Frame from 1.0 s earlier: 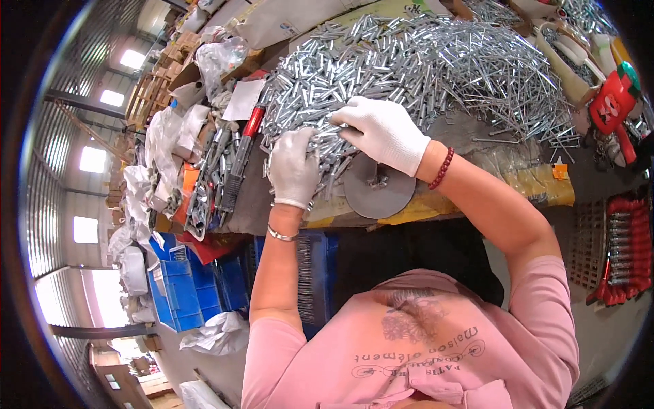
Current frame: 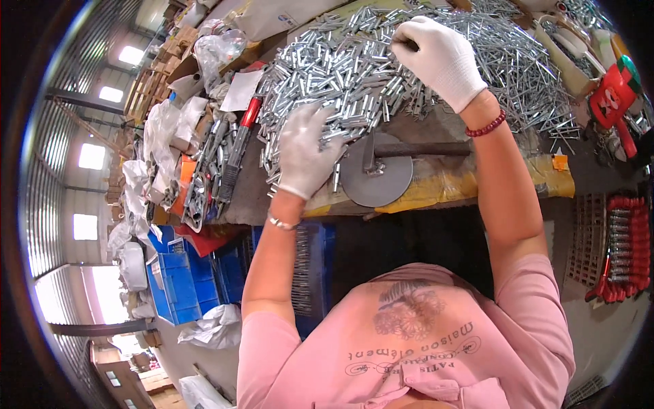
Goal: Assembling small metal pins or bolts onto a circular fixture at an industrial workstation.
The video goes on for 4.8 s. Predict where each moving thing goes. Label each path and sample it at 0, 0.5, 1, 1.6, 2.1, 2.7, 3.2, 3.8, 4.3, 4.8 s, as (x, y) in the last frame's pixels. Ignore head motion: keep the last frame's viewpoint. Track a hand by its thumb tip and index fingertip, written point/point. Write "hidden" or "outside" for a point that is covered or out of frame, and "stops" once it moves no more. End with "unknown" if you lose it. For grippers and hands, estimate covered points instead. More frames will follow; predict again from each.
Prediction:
left hand: (335, 136)/(330, 113) (327, 139)/(322, 135) (297, 158)/(286, 143) (321, 181)/(320, 169) (384, 114)/(378, 98) (430, 120)/(429, 113) (420, 83)/(404, 76) (456, 119)/(446, 111) (399, 89)/(397, 77) (406, 100)/(406, 84)
right hand: (397, 43)/(401, 41) (401, 44)/(406, 42) (469, 121)/(470, 108) (427, 8)/outside (463, 10)/outside (472, 4)/outside (465, 3)/outside (476, 4)/outside (471, 3)/outside (462, 10)/(462, 4)

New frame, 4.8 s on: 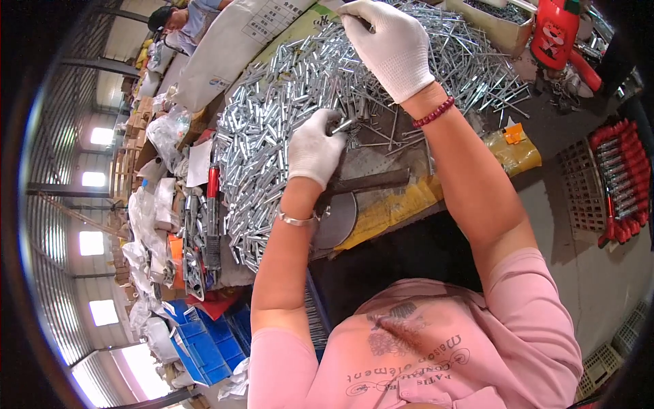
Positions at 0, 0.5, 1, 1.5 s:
silver metal sleeve: hidden (358, 135) (358, 135) (292, 152)
left hand: (340, 128)/(335, 112) (260, 168)/(255, 154) (348, 125)/(346, 114) (293, 152)/(291, 150)

